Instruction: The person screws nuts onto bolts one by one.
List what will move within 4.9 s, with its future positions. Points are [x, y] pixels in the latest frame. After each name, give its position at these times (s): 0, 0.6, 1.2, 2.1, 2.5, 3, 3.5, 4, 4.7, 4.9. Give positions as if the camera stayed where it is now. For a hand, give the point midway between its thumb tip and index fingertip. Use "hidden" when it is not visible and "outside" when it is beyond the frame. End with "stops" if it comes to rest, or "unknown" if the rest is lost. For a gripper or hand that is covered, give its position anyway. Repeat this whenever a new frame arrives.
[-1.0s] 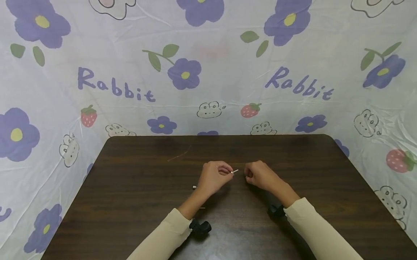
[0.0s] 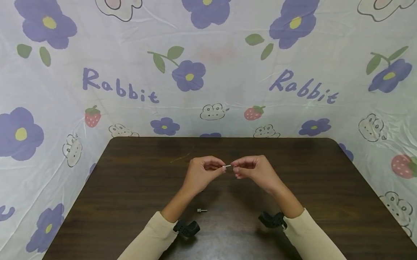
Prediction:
silver bolt: [227, 166] [226, 163] [223, 160] [220, 156] [221, 156] [221, 156] [222, 157] [226, 161] [223, 156] [224, 158]
left hand: [227, 164] [225, 161] [223, 157] [220, 154] [220, 154] [220, 154] [222, 156] [225, 159] [223, 156] [223, 156]
right hand: [234, 164] [229, 160] [229, 157] [226, 155] [227, 154] [227, 154] [228, 154] [235, 160] [240, 147] [240, 147]

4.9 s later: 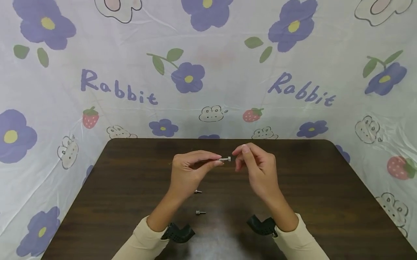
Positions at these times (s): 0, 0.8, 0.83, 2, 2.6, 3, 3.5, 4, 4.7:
right hand: [239, 149] [240, 150] [240, 150] [230, 154] [228, 157] [232, 158] [231, 155] [228, 159] [229, 159]

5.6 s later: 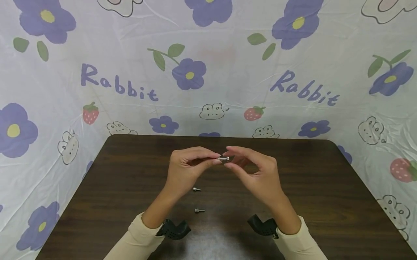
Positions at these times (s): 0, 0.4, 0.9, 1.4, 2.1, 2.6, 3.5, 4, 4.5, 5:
right hand: [229, 155] [228, 159] [231, 156] [228, 159] [229, 156] [230, 159] [232, 157] [239, 167] [230, 158] [229, 161]

